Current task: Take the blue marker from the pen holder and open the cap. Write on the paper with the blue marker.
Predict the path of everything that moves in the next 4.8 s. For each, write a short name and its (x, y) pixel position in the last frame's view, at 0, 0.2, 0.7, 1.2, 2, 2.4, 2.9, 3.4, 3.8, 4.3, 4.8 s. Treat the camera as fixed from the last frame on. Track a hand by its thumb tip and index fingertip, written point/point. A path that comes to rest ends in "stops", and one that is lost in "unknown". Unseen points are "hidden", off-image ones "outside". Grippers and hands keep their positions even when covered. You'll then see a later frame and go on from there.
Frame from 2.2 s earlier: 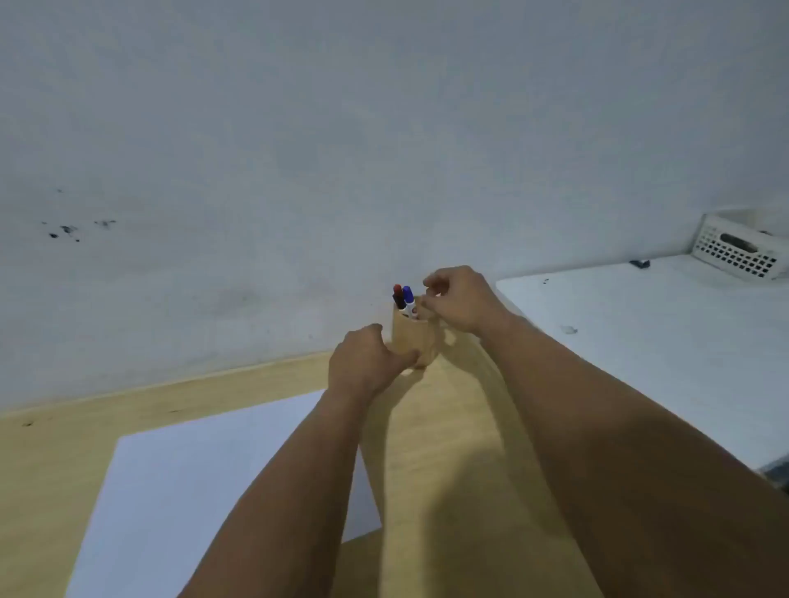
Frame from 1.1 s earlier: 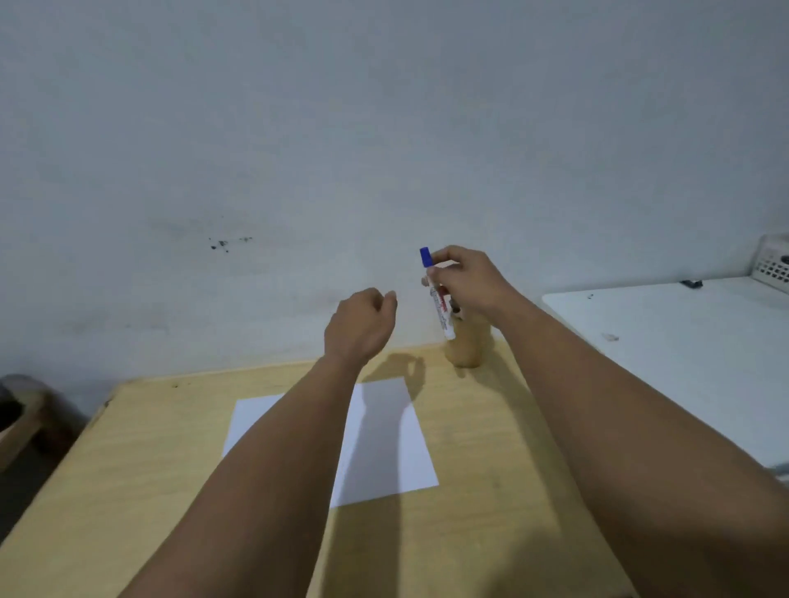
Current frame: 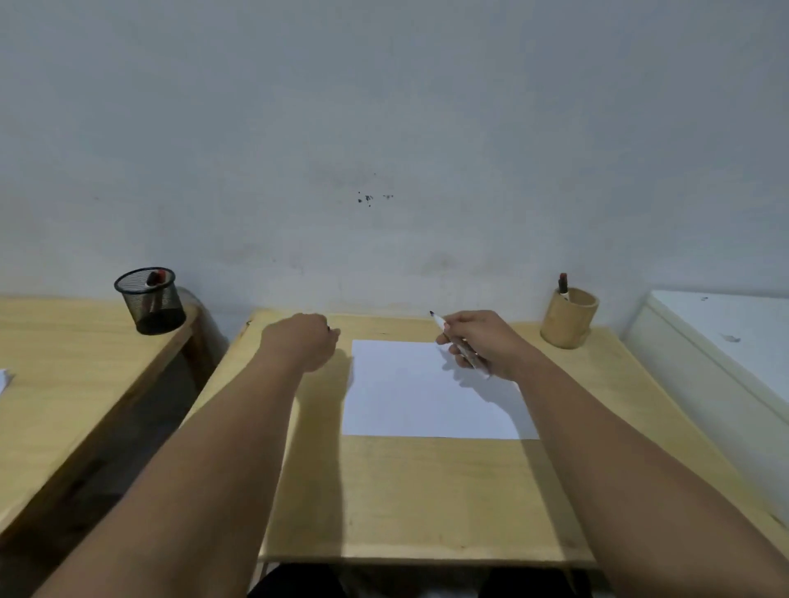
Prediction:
blue marker: (461, 344) (444, 330) (449, 299) (410, 311) (390, 332) (389, 331) (389, 333) (386, 332) (383, 332) (383, 332) (392, 323)
left hand: (333, 325)/(317, 337) (338, 348)/(325, 355) (339, 346)/(318, 337) (369, 429)/(356, 393) (371, 420)/(325, 363) (369, 421)/(329, 367) (357, 426)/(329, 361) (359, 425)/(330, 362) (359, 426)/(330, 361) (358, 426)/(329, 362) (358, 397)/(322, 352)
right hand: (449, 330)/(441, 328) (436, 316)/(429, 306) (425, 300)/(420, 294) (393, 309)/(387, 320) (370, 331)/(373, 343) (369, 333)/(369, 344) (367, 332)/(369, 345) (364, 333)/(363, 343) (363, 332)/(362, 343) (362, 334)/(362, 344) (365, 312)/(372, 328)

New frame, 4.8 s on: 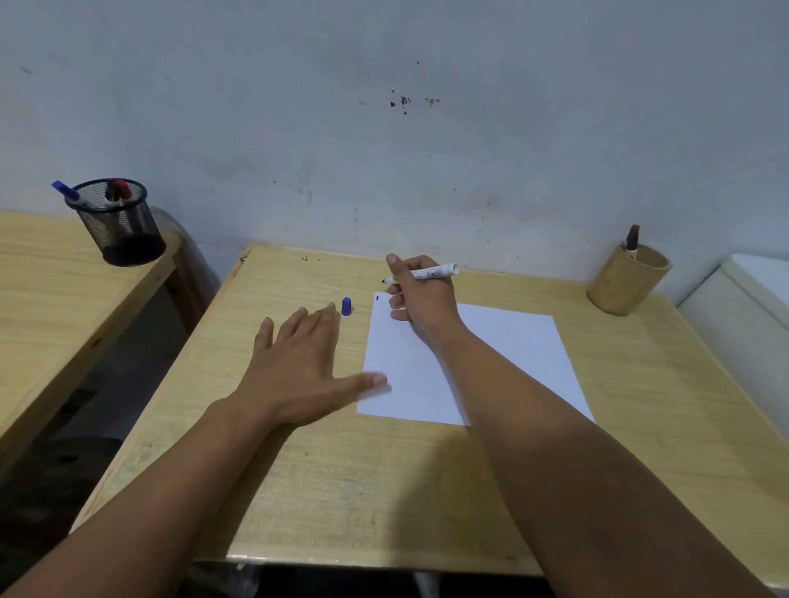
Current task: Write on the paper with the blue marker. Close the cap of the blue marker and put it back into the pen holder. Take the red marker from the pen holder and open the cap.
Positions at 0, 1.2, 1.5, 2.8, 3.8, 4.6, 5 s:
blue marker: (423, 274) (494, 310) (537, 306) (654, 251) hidden (665, 263) (665, 263)
blue marker cap: (346, 306) (469, 286) (519, 293) (653, 236) hidden (669, 259) (669, 259)
red marker: (634, 232) (634, 232) (634, 232) (634, 232) hidden (687, 230) (607, 234)
red marker cap: (635, 228) (635, 228) (635, 228) (635, 228) hidden (726, 195) (578, 198)
left hand: (384, 369)/(335, 304) (474, 281)/(466, 279) (524, 286)/(517, 288) (648, 298)/(622, 256) (647, 300)/(619, 259) (656, 296)/(612, 256) (567, 176)/(534, 227)
right hand: (389, 258)/(397, 278) (493, 319)/(489, 306) (534, 315)/(528, 309) (658, 222)/(653, 219) (645, 240)/(643, 243) (698, 206)/(705, 211) (586, 213)/(576, 205)

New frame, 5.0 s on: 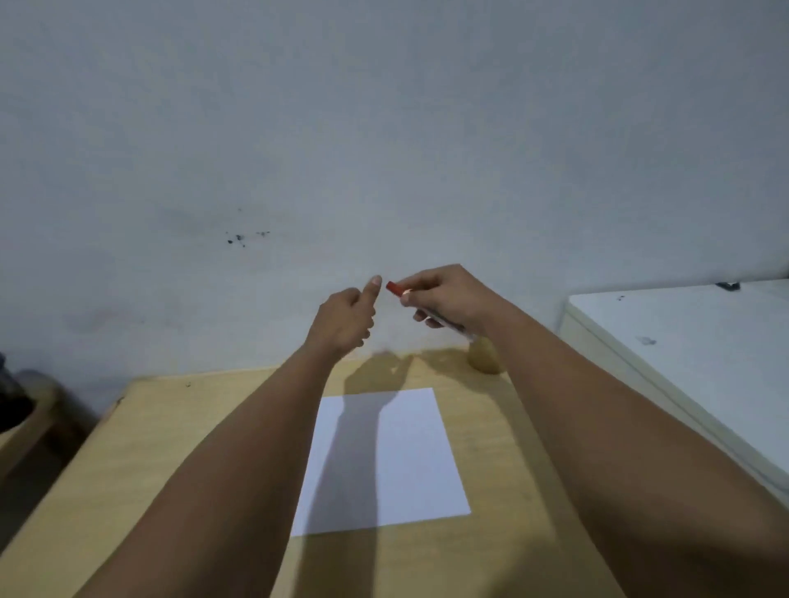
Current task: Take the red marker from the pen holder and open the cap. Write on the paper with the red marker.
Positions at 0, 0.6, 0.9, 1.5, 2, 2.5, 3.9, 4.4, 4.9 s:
red marker: (430, 312) (260, 397) (360, 392) (348, 346) (307, 414) (304, 382) (276, 395) (275, 395) (282, 381)
red marker cap: (394, 289) (227, 386) (221, 399) (210, 424) (202, 442) stops
left hand: (376, 275)/(372, 318) (223, 357)/(219, 395) (186, 413)/(163, 443) (227, 423)/(193, 415) (237, 526)/(228, 505) (246, 525)/(222, 466) (229, 533)/(198, 455) (230, 535)/(198, 456) (228, 530)/(200, 462)
right hand: (405, 299)/(399, 294) (250, 402)/(261, 409) (350, 380)/(343, 376) (329, 366)/(323, 348) (288, 418)/(283, 402) (289, 371)/(276, 368) (262, 398)/(261, 415) (259, 400)/(261, 416) (245, 367)/(260, 392)

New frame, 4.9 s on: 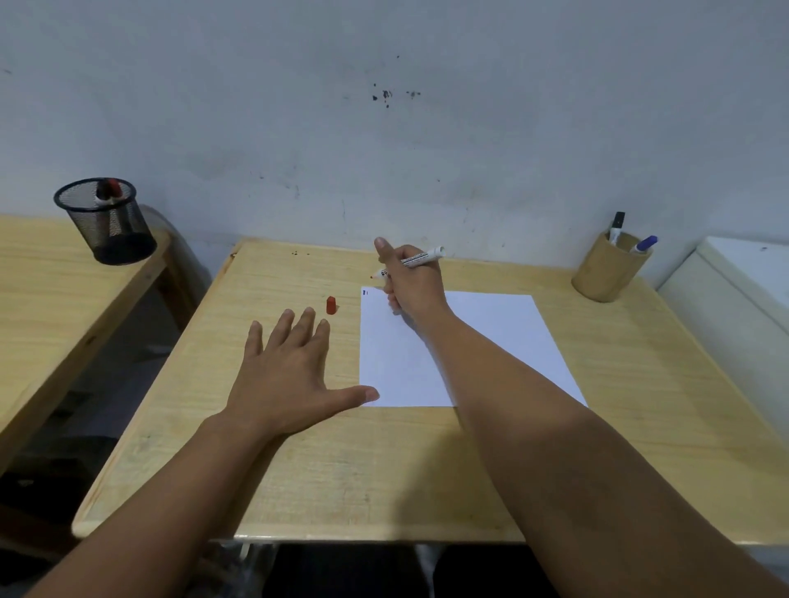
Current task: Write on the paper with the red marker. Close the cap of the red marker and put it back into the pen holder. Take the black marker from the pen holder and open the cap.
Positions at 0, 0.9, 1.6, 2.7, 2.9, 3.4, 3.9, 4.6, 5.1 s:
red marker: (411, 263) (469, 287) (632, 262) (646, 240) stops
red marker cap: (330, 305) (436, 256) (621, 221) (651, 229) stops
black marker: (615, 228) (615, 228) (615, 228) (619, 226) (645, 197) (592, 243) (501, 258) (417, 243) (465, 254)
black marker cap: (618, 219) (618, 219) (618, 219) (624, 206) (669, 160) (562, 201) (445, 218) (397, 235) (329, 230)
left hand: (375, 383)/(326, 323) (431, 248)/(434, 247) (634, 208)/(622, 208) (631, 283)/(602, 249) (633, 281)/(601, 242) (566, 175)/(533, 221) (454, 191)/(445, 234) (402, 218)/(400, 247) (335, 212)/(331, 235)
right hand: (375, 242)/(384, 270) (471, 299)/(464, 292) (608, 250)/(620, 242) (607, 217)/(624, 225) (652, 167)/(657, 176) (563, 223)/(562, 210) (464, 236)/(462, 238) (410, 245)/(415, 249) (456, 252)/(458, 254)

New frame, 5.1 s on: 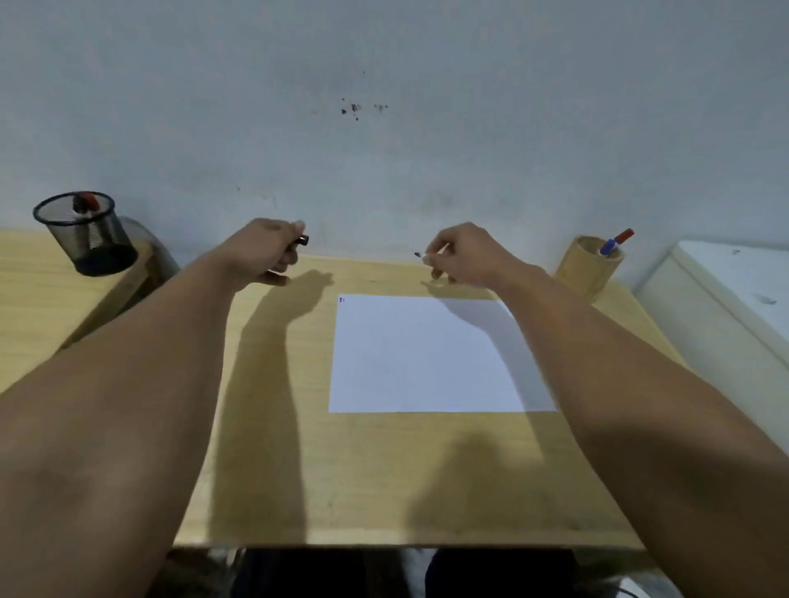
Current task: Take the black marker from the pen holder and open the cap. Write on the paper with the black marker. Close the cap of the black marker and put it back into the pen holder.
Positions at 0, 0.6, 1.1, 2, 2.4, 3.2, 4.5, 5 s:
black marker: (436, 261) (460, 213) (413, 266) (376, 280) (376, 280) (383, 277) (454, 285) (540, 279)
black marker cap: (301, 240) (300, 273) (300, 300) (300, 300) (300, 300) (300, 300) (430, 260) (515, 257)
left hand: (306, 223)/(302, 245) (311, 291)/(289, 303) (346, 367)/(330, 346) (357, 392)/(316, 320) (358, 393)/(317, 320) (359, 393)/(318, 320) (424, 249)/(431, 250) (511, 241)/(515, 249)
right hand: (427, 260)/(430, 261) (425, 246)/(418, 226) (384, 259)/(385, 274) (360, 283)/(363, 297) (359, 284)/(366, 301) (356, 272)/(365, 289) (451, 294)/(448, 280) (518, 280)/(520, 274)

